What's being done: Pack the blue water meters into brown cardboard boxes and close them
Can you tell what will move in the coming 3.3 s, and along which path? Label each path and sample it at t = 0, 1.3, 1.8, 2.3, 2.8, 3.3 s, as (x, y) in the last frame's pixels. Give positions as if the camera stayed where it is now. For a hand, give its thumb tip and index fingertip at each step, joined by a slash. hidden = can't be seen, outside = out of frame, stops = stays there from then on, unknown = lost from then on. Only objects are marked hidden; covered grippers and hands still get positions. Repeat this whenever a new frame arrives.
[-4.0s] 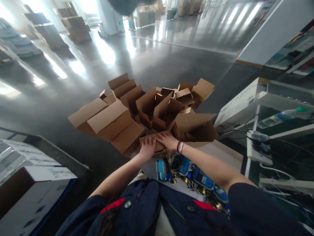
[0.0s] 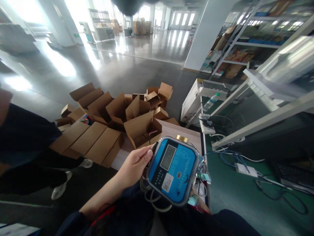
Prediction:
brown cardboard box: (143, 130) (141, 132) (129, 143) (135, 148) (134, 148) (133, 150)
blue water meter with coiled cable: (173, 170) hidden (131, 148) (134, 154) stops
left hand: (153, 151)/(159, 145) (135, 137)/(127, 133) (122, 148)/(118, 143) (117, 160)/(114, 149) (121, 149)/(122, 146) (120, 157)/(114, 152)

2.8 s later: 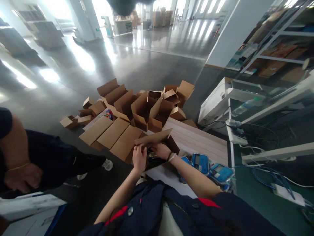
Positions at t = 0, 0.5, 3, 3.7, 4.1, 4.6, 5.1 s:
brown cardboard box: (157, 149) (153, 150) (159, 158) stops
left hand: (144, 149)/(144, 145) (141, 156)/(135, 149) (157, 174)/(155, 163) (157, 173)/(155, 160) (157, 173)/(154, 160) (157, 174)/(156, 163) (157, 175)/(155, 163)
right hand: (154, 147)/(153, 149) (163, 147)/(163, 138) (167, 161)/(159, 156) (166, 161)/(157, 156) (166, 161)/(157, 156) (167, 164)/(160, 159) (167, 162)/(159, 159)

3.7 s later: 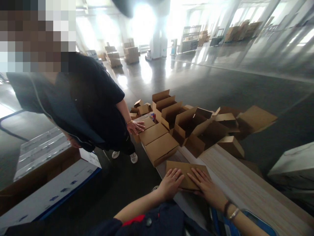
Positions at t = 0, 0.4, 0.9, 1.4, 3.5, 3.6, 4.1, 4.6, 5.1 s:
brown cardboard box: (162, 148) (162, 148) (162, 148) (162, 148) (163, 148) (164, 147) (165, 147) (169, 152) (170, 152)
left hand: (183, 190)/(184, 176) (183, 190)/(184, 176) (183, 191)/(184, 180) (183, 192)/(184, 179) (153, 154)/(150, 146) (154, 151)/(151, 144) (158, 149)/(157, 143) (163, 157)/(162, 150) (163, 158)/(162, 150)
right hand: (197, 187)/(188, 174) (196, 187)/(188, 175) (197, 191)/(191, 179) (198, 189)/(189, 178) (192, 195)/(190, 181) (193, 195)/(192, 180) (178, 164)/(178, 161) (176, 172)/(175, 168) (176, 172)/(176, 168)

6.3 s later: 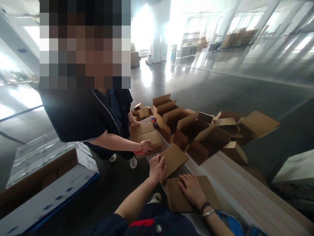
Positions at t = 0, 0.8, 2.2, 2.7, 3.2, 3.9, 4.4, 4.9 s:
brown cardboard box: (192, 193) (195, 193) (177, 193) stops
right hand: (179, 182)/(178, 177) (167, 195)/(169, 178) (171, 199)/(170, 187) (171, 199)/(170, 188) (171, 198)/(169, 188) (170, 196)/(167, 183) stops

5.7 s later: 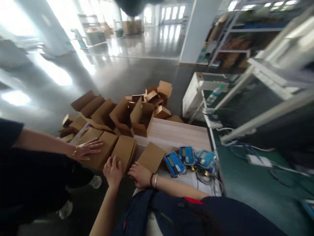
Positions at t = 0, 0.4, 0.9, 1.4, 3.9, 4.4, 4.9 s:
brown cardboard box: (123, 154) (134, 150) (163, 150) (163, 150) hidden (135, 162) (134, 160)
brown cardboard box: (150, 161) (154, 155) (153, 156) (153, 154) hidden (165, 154) (165, 154)
blue water meter: (187, 155) (187, 155) (188, 151) (187, 151) hidden (196, 163) (196, 163)
left hand: (119, 161)/(115, 157) (120, 158)/(116, 153) (148, 158)/(143, 151) (148, 165)/(148, 154) unknown
right hand: (135, 183)/(128, 176) (145, 179)/(138, 173) (180, 152)/(180, 146) (187, 153)/(197, 147) unknown

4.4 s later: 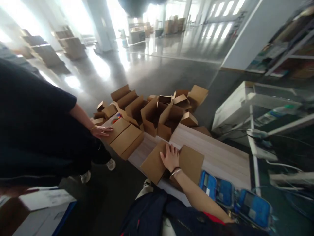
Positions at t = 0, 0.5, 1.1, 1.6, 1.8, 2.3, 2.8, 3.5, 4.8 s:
brown cardboard box: (157, 163) (156, 159) (153, 158) (154, 155) (153, 156) (153, 156) (150, 156) (142, 157) (149, 158)
brown cardboard box: (189, 167) (189, 167) (189, 167) (186, 168) (185, 170) (195, 163) stops
right hand: (163, 153)/(168, 145) (164, 154)/(168, 144) (165, 150)/(166, 147) (194, 152)/(194, 150) (193, 155)/(197, 152) (193, 159)/(199, 155) (166, 157)/(162, 144) (158, 155)/(156, 147) unknown

